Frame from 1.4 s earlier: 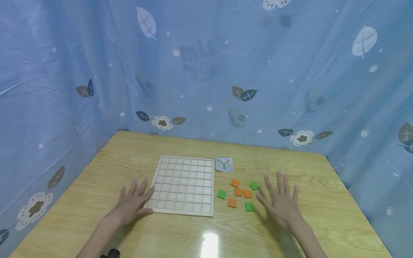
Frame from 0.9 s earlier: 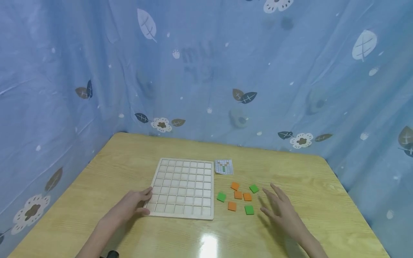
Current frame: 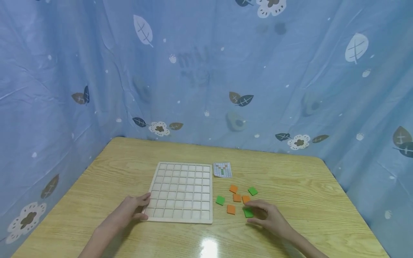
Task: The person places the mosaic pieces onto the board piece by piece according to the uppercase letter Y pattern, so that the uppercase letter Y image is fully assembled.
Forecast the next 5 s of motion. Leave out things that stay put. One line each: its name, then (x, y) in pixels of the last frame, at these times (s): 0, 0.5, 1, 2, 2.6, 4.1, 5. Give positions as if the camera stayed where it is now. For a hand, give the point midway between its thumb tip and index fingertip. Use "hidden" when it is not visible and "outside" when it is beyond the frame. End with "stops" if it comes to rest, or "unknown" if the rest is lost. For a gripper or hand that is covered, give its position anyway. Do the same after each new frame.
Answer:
green square tile: (248, 213) (247, 212) (246, 212) (199, 203) (180, 199) (178, 204) (179, 204)
right hand: (247, 214) (248, 214) (248, 214) (200, 206) (180, 202) (178, 208) (178, 207)

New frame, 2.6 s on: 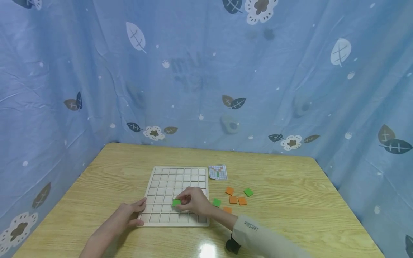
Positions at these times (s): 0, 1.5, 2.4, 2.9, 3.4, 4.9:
right hand: (176, 206) (174, 212) (174, 210) (174, 211) (181, 208) (255, 186)

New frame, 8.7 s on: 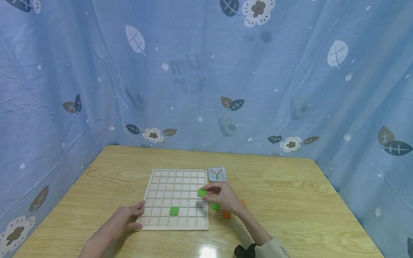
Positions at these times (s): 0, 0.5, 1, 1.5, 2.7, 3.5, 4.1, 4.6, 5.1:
green square tile: (202, 193) (188, 195) (179, 200) (176, 202) stops
green square tile: (216, 206) (216, 206) (216, 206) (216, 206) (216, 206) (216, 206) (215, 204) (212, 197) (190, 190)
right hand: (202, 195) (189, 197) (179, 203) (176, 204) (177, 201) (222, 192) (217, 208) (215, 200) (192, 192)

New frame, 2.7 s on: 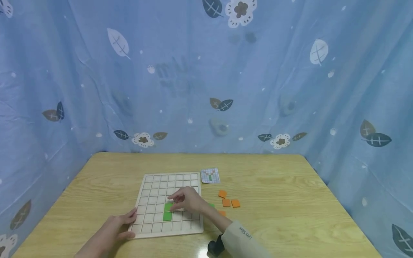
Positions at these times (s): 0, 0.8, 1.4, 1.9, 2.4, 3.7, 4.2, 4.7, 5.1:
green square tile: (212, 205) (212, 205) (209, 206) (206, 199) (183, 193) (171, 196) (169, 197) stops
right hand: (170, 206) (216, 193) (211, 209) (210, 202) (186, 196) (173, 197) (172, 199) (179, 191) (218, 203)

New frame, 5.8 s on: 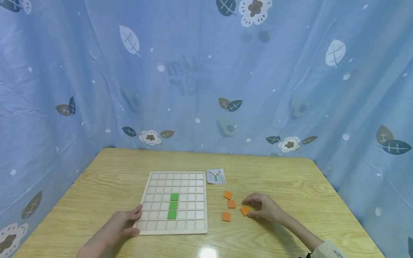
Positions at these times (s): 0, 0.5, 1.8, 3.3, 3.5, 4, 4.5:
orange square tile: (245, 211) (245, 210) (210, 186) (184, 189) stops
right hand: (246, 211) (246, 212) (211, 189) (184, 192) (184, 192) (185, 191) (207, 184)

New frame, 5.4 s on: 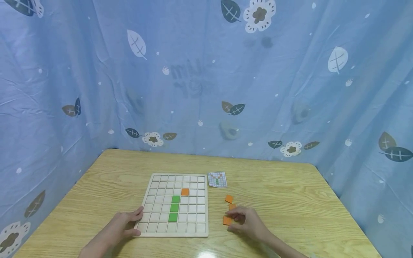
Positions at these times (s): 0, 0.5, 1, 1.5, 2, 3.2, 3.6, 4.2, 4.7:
orange square tile: (227, 221) (227, 220) (227, 210) (218, 191) (199, 178) (194, 185) stops
right hand: (228, 223) (226, 223) (226, 213) (217, 193) (198, 181) (193, 187) (192, 187) (193, 186) (198, 183)

